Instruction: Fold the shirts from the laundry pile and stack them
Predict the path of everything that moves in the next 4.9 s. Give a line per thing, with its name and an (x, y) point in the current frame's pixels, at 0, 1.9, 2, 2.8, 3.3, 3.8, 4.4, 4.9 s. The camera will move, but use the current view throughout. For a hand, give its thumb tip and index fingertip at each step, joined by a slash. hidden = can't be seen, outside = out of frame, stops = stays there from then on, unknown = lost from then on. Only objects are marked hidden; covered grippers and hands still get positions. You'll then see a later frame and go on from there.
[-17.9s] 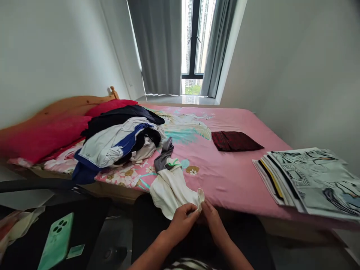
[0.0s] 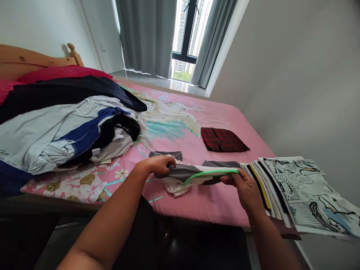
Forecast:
white shirt with gray sleeves: (184, 177) (237, 187) (243, 189) (201, 152) (209, 163) (206, 163) (209, 163) (215, 187)
left hand: (165, 171)/(175, 168) (178, 137)/(173, 138) (165, 149)/(162, 143) (269, 243)/(256, 207) (180, 180)/(174, 179) (177, 173)/(176, 174) (170, 169)/(168, 171) (178, 172)/(179, 172)
right hand: (232, 170)/(228, 170) outside outside (248, 125)/(245, 124) (237, 202)/(244, 195) (214, 186)/(210, 182) (185, 179)/(186, 182) (230, 254)/(229, 251)

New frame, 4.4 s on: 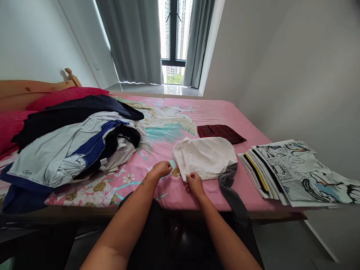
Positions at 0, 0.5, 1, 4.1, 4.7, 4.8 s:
white shirt with gray sleeves: (205, 158) (213, 178) (220, 188) (170, 152) (172, 162) (172, 162)
left hand: (171, 168)/(170, 171) (179, 170)/(180, 170) (195, 175)/(195, 171) unknown
right hand: (186, 175)/(187, 178) (232, 234)/(232, 233) (254, 257)/(252, 258) (205, 175)/(200, 173) (203, 195)/(200, 194) (202, 195)/(200, 194)

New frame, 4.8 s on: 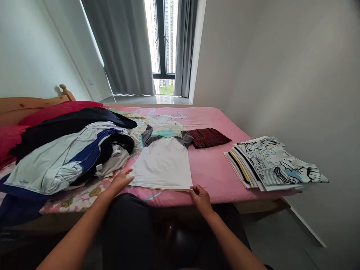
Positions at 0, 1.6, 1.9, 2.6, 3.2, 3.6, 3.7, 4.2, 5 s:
white shirt with gray sleeves: (164, 163) (173, 181) (173, 164) (172, 127) (170, 161) (169, 164) (169, 164) (171, 164) (174, 163)
left hand: (137, 178)/(137, 172) (172, 226)/(174, 238) unknown
right hand: (191, 189)/(190, 189) (217, 165)/(216, 163) unknown

